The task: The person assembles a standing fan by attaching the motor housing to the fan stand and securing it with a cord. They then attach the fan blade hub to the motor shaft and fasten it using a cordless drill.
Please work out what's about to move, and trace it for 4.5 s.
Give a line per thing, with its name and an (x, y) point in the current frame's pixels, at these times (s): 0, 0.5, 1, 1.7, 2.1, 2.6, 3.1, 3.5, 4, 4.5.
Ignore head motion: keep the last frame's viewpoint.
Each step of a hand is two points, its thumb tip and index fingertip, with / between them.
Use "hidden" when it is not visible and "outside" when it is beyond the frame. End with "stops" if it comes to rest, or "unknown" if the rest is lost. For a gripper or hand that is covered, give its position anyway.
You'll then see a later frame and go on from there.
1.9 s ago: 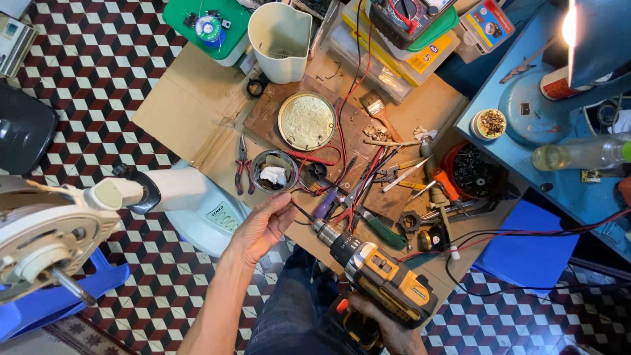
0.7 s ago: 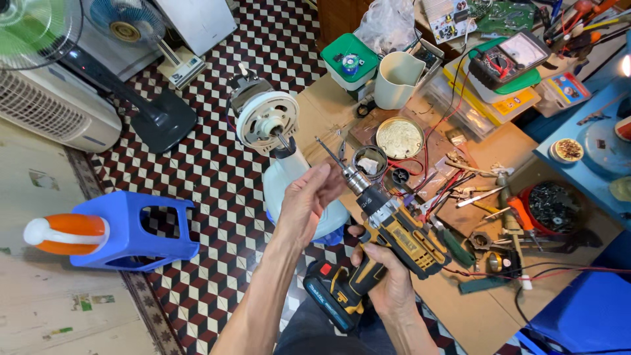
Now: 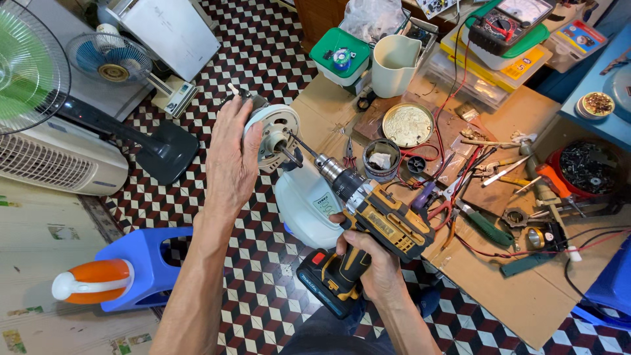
yellow and black cordless drill: (383, 217) (387, 206) (389, 209) (382, 212) (380, 213) (382, 213) (383, 211) (388, 211) (386, 219) (367, 234)
left hand: (257, 126)/(247, 104) (262, 127)/(260, 111) (268, 127)/(265, 111) (266, 129)/(266, 113) (266, 129)/(264, 112) (267, 130)/(267, 113) (268, 130)/(266, 113) (269, 130)/(269, 113) (266, 127)/(264, 110) (262, 133)/(259, 113)
right hand: (351, 236)/(346, 214) (353, 226)/(352, 210) (351, 227)/(350, 214) (353, 232)/(352, 217) (358, 232)/(359, 221) (362, 234)/(361, 219) (365, 232)/(364, 217) (375, 234)/(375, 216) (355, 238)/(356, 220) (335, 251)/(336, 230)

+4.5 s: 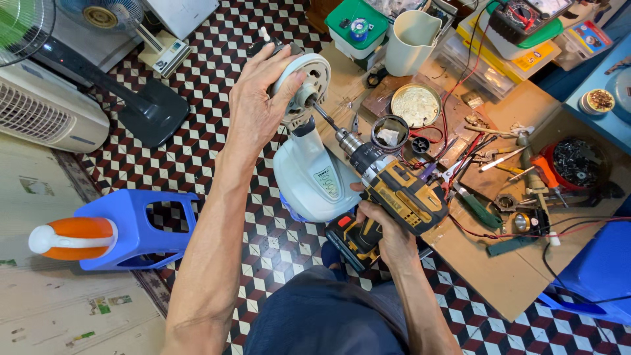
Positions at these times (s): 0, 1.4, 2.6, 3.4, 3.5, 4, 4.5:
yellow and black cordless drill: (397, 188) (398, 183) (399, 164) (372, 204) (402, 227) (481, 174) (473, 155)
white standing fan with exposed motor: (300, 87) (297, 74) (300, 64) (292, 80) (300, 94) (302, 104) (286, 124)
left hand: (304, 79)/(299, 58) (296, 61)/(294, 49) (296, 45)/(295, 38) (287, 63)/(287, 48) (295, 79)/(293, 67) (303, 88)/(300, 68) (301, 137)/(284, 113)
right hand: (365, 205)/(366, 185) (359, 202)/(360, 178) (370, 186)/(369, 171) (374, 224)/(383, 174) (381, 241)/(393, 206) (460, 178)/(463, 170) (453, 162)/(452, 158)

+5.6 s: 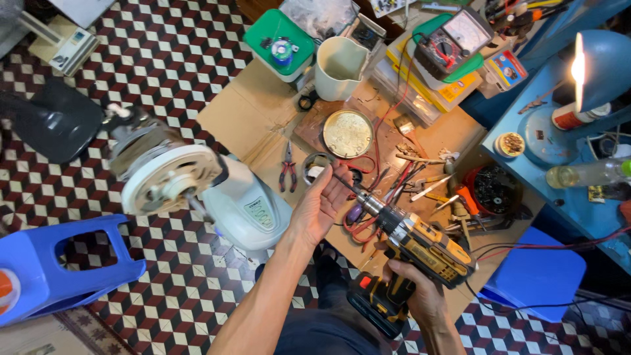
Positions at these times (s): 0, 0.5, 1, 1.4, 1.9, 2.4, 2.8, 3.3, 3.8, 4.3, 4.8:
yellow and black cordless drill: (422, 247) (351, 325) outside outside outside (279, 348) (263, 330) (261, 325) (265, 324) (266, 317) (265, 324)
white standing fan with exposed motor: (168, 176) (168, 176) (168, 176) (168, 176) (168, 176) (168, 176) (168, 176) (168, 176) (168, 176) (175, 182) (184, 181)
left hand: (327, 170)/(338, 166) (227, 243)/(239, 238) (177, 272)/(190, 259) (177, 265)/(189, 261) (190, 255)/(199, 260) (171, 232)/(191, 225) (165, 230)/(182, 204) (161, 235)/(180, 212) (162, 244)/(180, 214) (139, 204)/(138, 177) (144, 203)/(147, 177)
right hand: (396, 265)/(392, 246) (321, 343)/(326, 308) outside/(276, 342) outside/(272, 345) outside/(271, 352) outside/(235, 331) (223, 341)/(225, 315) (223, 338)/(224, 312) (227, 336)/(230, 310) (229, 333)/(230, 308) (222, 335)/(226, 320)

